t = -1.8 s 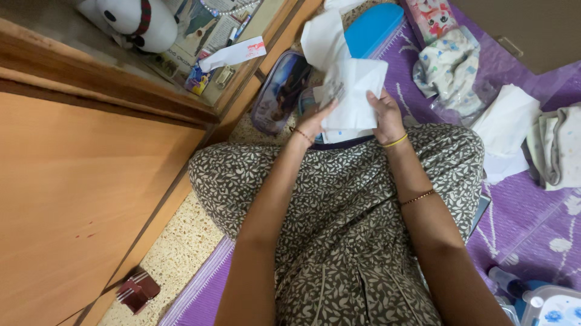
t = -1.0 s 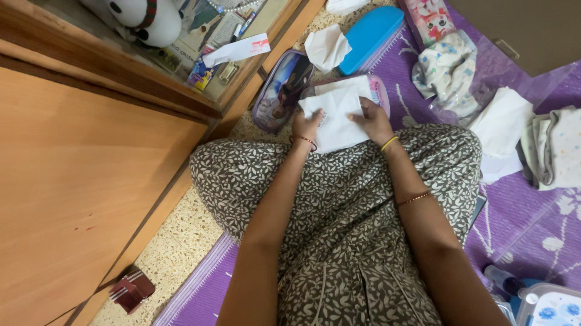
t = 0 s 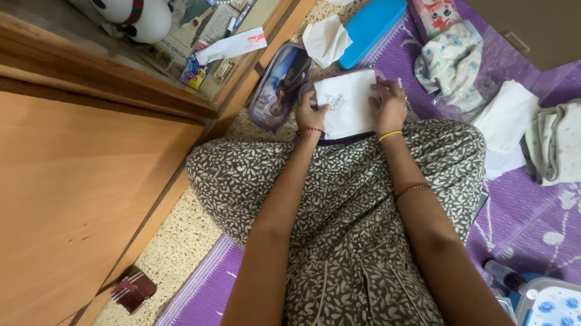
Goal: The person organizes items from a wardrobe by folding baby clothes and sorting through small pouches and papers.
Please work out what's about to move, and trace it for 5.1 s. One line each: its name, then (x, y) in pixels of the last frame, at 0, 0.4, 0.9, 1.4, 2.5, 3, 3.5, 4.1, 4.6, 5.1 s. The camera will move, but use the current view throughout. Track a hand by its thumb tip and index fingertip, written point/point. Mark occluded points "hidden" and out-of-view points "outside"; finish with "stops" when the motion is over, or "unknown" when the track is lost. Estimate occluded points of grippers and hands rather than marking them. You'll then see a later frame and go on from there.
white paper napkin with grey logo: (347, 105) (347, 104) (356, 104) (361, 109) (346, 129) (349, 117) (360, 128) (392, 113) (385, 145) (385, 145)
white paper napkin with blue lettering: (326, 40) (326, 40) (326, 40) (326, 40) (326, 40) (326, 40) (326, 40) (331, 38) (327, 75) (347, 114)
left hand: (329, 106)/(315, 92) (323, 102)/(314, 97) (350, 105)/(340, 82) (343, 123)/(337, 89) (331, 143)/(335, 88) (329, 144)/(331, 88) (332, 143)/(330, 87) (348, 82)/(336, 65) (318, 71)/(303, 55) (335, 101)/(333, 87)
right hand: (371, 100)/(372, 88) (330, 116)/(331, 89) (333, 119)/(334, 87) (344, 110)/(346, 86) (351, 99)/(371, 67) (330, 112)/(339, 83) (353, 96)/(382, 74) (344, 103)/(367, 76) (356, 91)/(370, 71) (347, 104)/(360, 70)

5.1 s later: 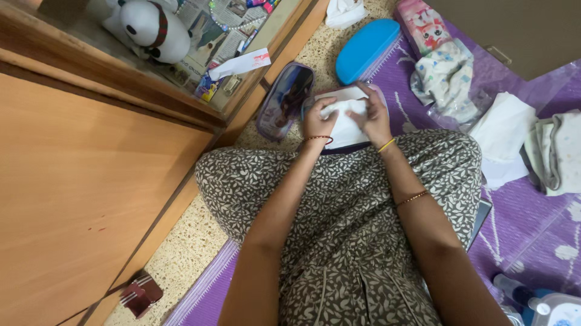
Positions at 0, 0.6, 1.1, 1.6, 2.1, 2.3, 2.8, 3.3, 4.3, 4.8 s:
left hand: (337, 112)/(335, 99) (321, 101)/(321, 100) (331, 106)/(329, 105) (343, 132)/(334, 122) (330, 118)/(328, 111) (336, 118)/(334, 109) (336, 124)/(326, 113) (332, 122)/(323, 105) (342, 153)/(336, 100) (343, 152)/(333, 98)
right hand: (347, 113)/(358, 83) (368, 102)/(370, 83) (357, 112)/(358, 108) (360, 112)/(361, 107) (356, 118)/(364, 101) (358, 118)/(361, 105) (360, 117)/(362, 99) (358, 121)/(359, 100) (357, 115)/(358, 97) (336, 120)/(345, 97)

